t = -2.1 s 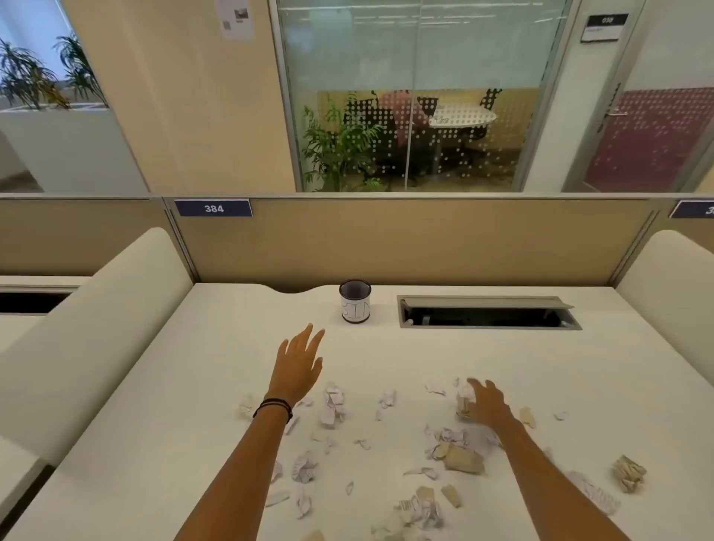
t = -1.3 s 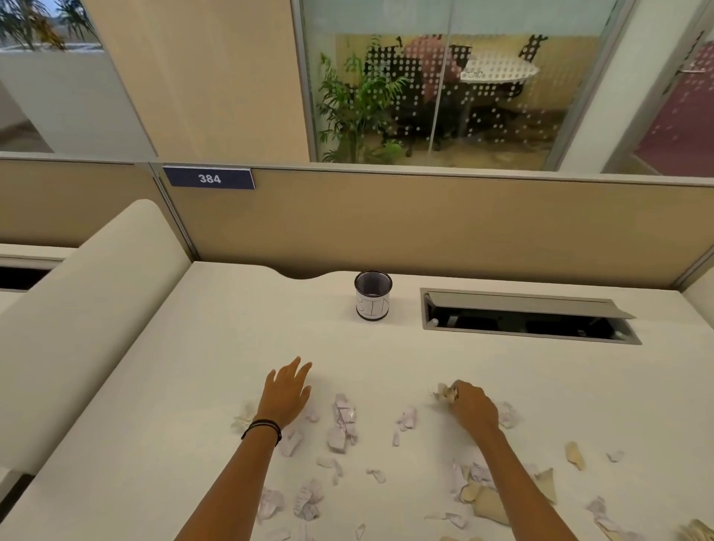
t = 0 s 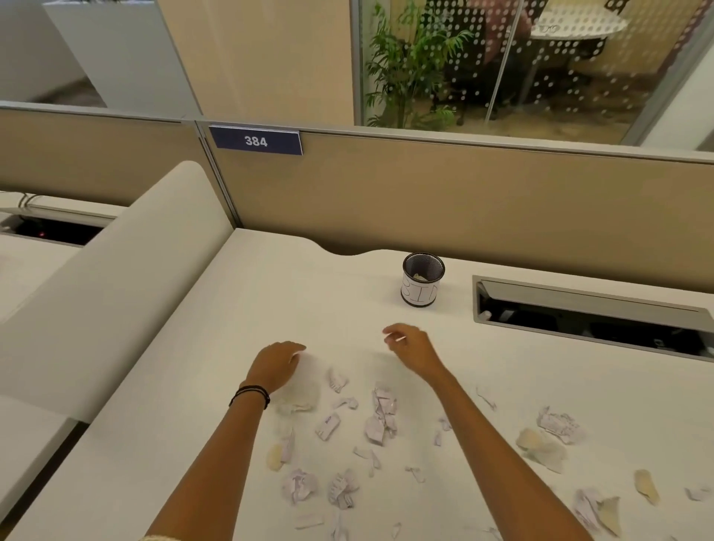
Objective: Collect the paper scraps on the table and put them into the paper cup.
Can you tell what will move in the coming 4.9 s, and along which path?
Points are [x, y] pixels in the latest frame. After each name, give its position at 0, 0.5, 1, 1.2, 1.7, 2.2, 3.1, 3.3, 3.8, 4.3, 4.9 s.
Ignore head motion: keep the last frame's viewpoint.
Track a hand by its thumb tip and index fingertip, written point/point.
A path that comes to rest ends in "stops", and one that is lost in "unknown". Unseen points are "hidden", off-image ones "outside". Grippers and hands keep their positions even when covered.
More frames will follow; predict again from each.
crumpled off-white paper scrap: [299, 397] [282, 403] [322, 389] [355, 356] [428, 258] [417, 271] [417, 271] [417, 271] [417, 271] [417, 271] hidden
white paper scrap: [336, 379] [336, 379] [336, 379] [336, 379] [336, 379] [336, 379] [338, 391] [335, 401] [351, 403] [371, 328] [382, 270]
left hand: [294, 352]/[303, 343] [239, 409]/[240, 384] [262, 430]/[258, 399] [266, 428]/[259, 398] stops
right hand: [394, 342]/[385, 337] [309, 404]/[285, 388] [331, 403]/[323, 392] [375, 369]/[366, 367] [429, 268]/[428, 263] [432, 264]/[420, 250] [377, 402]/[372, 375] [379, 411]/[368, 376] [393, 402]/[382, 394] [415, 330]/[414, 321] [433, 256]/[431, 265]

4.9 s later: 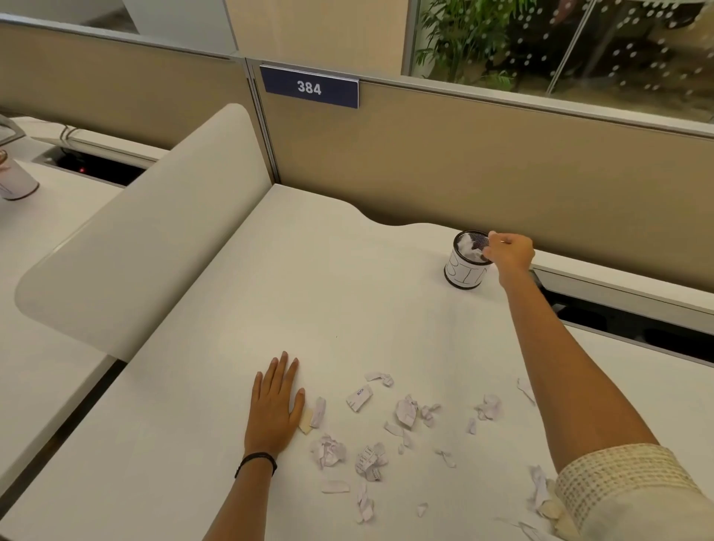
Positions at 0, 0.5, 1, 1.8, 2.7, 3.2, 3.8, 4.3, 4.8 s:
crumpled white paper scrap: [406, 412] [406, 412] [402, 406] [394, 397] [454, 296] [485, 240] [480, 249] [475, 257] [475, 257]
right hand: [491, 236]/[486, 246] [442, 318]/[434, 311] [401, 401]/[385, 380] [406, 414]/[388, 381] [454, 299]/[452, 297] [486, 239]/[488, 235] [475, 261]/[473, 245] [331, 403]/[334, 381] [321, 424]/[319, 412]

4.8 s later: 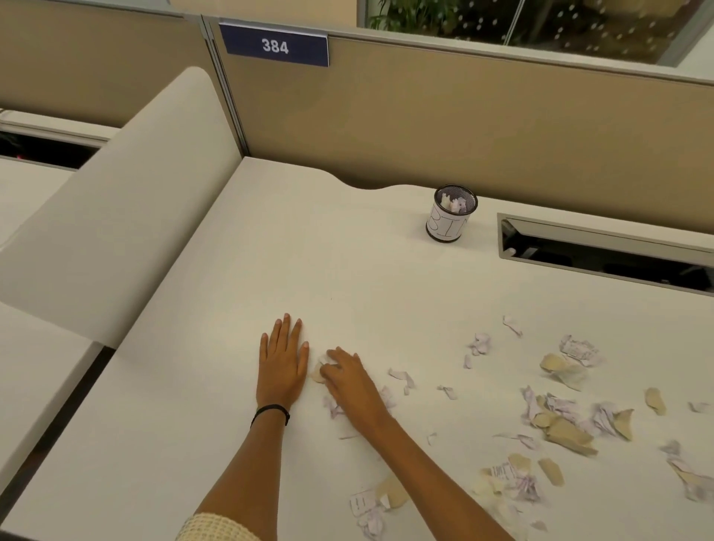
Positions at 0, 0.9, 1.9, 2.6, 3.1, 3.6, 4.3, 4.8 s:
bunch of beige and white paper scraps: [322, 368] [387, 342] [467, 209] [458, 205] [458, 205] hidden hidden hidden
small crumpled lilac-white scrap: [480, 344] [480, 344] [480, 344] [480, 344] [468, 347] [469, 294] [472, 217] [462, 202]
left hand: [304, 344]/[296, 319] [320, 347]/[310, 320] stops
right hand: [329, 379]/[324, 370] [389, 343]/[394, 325] [468, 207]/[466, 206] [502, 283]/[503, 273] [463, 354]/[466, 329] [435, 361]/[431, 344] [468, 217]/[468, 220] [467, 199]/[467, 194]

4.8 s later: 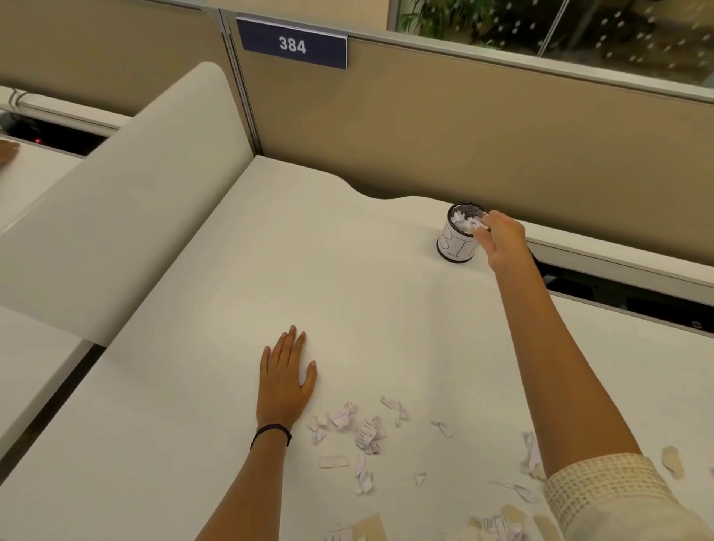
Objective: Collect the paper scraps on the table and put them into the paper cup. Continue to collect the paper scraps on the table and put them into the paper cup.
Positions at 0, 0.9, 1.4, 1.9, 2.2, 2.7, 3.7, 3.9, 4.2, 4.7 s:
crumpled printed paper scrap: [369, 435] [356, 427] [383, 413] [457, 318] [488, 248] [471, 215] hidden hidden hidden hidden
crumpled white paper scrap: [341, 417] [339, 423] [387, 400] [432, 378] [432, 378] [432, 378] [433, 382] [410, 378] [342, 398] [339, 430]
left hand: [310, 362]/[302, 332] [309, 363]/[300, 332] [309, 363]/[302, 332] [310, 363]/[302, 332] [310, 361]/[301, 332] [310, 361]/[301, 331] [308, 362]/[300, 334] [302, 367]/[300, 341] [292, 375]/[298, 350] [301, 399]/[296, 363]
right hand: [482, 222]/[482, 217] [351, 438]/[332, 406] [389, 416]/[382, 417] [452, 321]/[449, 317] [477, 246]/[481, 245] [474, 207]/[473, 202] [423, 396]/[441, 367] [386, 417]/[404, 377] [340, 438]/[342, 400] [344, 457]/[332, 432]

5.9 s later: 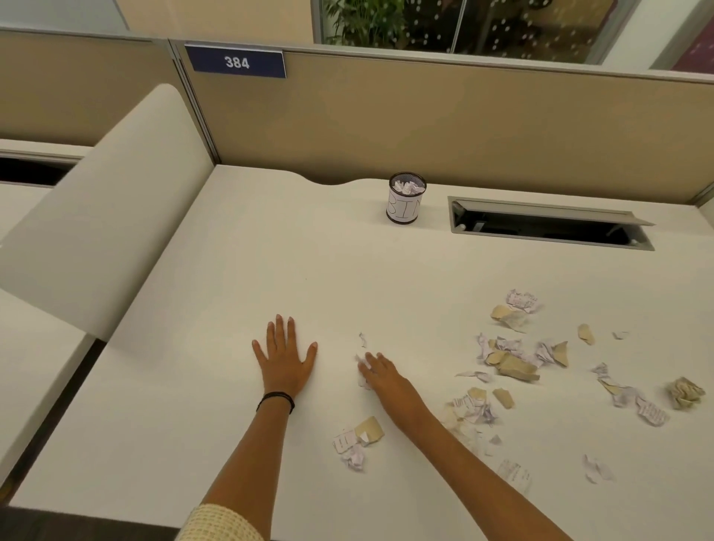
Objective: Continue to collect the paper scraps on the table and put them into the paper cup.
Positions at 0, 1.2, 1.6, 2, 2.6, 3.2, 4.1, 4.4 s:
crumpled white paper scrap: [364, 369] [412, 184] stops
large tan paper scrap: [517, 368] [517, 368] [517, 368] [517, 368] [517, 368] [517, 368] [459, 360] [464, 372]
left hand: [312, 340]/[287, 318] [319, 319]/[296, 303] [318, 324]/[296, 304] [318, 322]/[296, 304] [319, 319]/[297, 306] [322, 319]/[298, 303] [320, 327]/[297, 304] [321, 326]/[297, 304]
right hand: [379, 378]/[361, 354] [409, 185]/[409, 188] [421, 171]/[405, 165] [427, 209]/[416, 207] [412, 279]/[409, 262] [442, 365]/[429, 348] [455, 354]/[456, 328] [462, 387]/[468, 348]

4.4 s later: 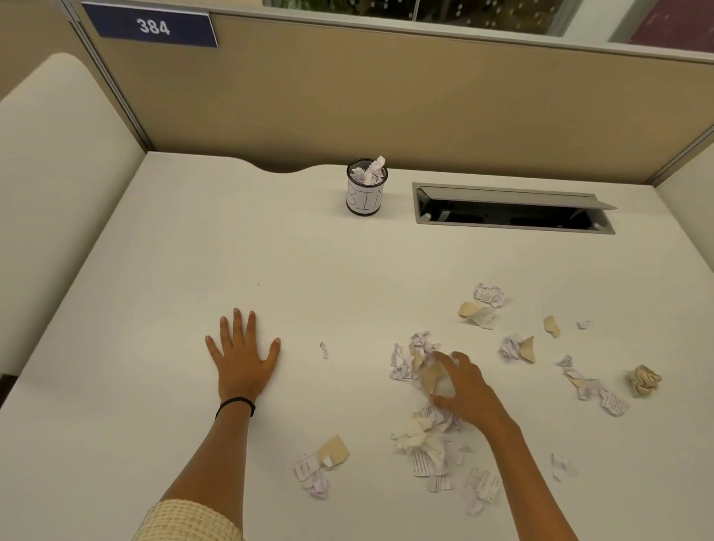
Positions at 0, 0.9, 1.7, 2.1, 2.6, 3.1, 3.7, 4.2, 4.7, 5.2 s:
large tan paper scrap: [432, 376] [404, 333] [370, 157] [361, 174] stops
small tan paper scrap: hidden hidden [330, 218] [330, 218] [330, 218] [330, 218] [330, 218] [344, 233] [362, 189] hidden
right hand: [431, 394]/[435, 350] [417, 331]/[411, 328] [389, 159]/[384, 154] [386, 175]/[379, 179] [389, 174]/[378, 173] [385, 224]/[380, 216] [347, 230]/[328, 211] [346, 248]/[342, 248] [360, 195]/[357, 193] [380, 175]/[380, 174]

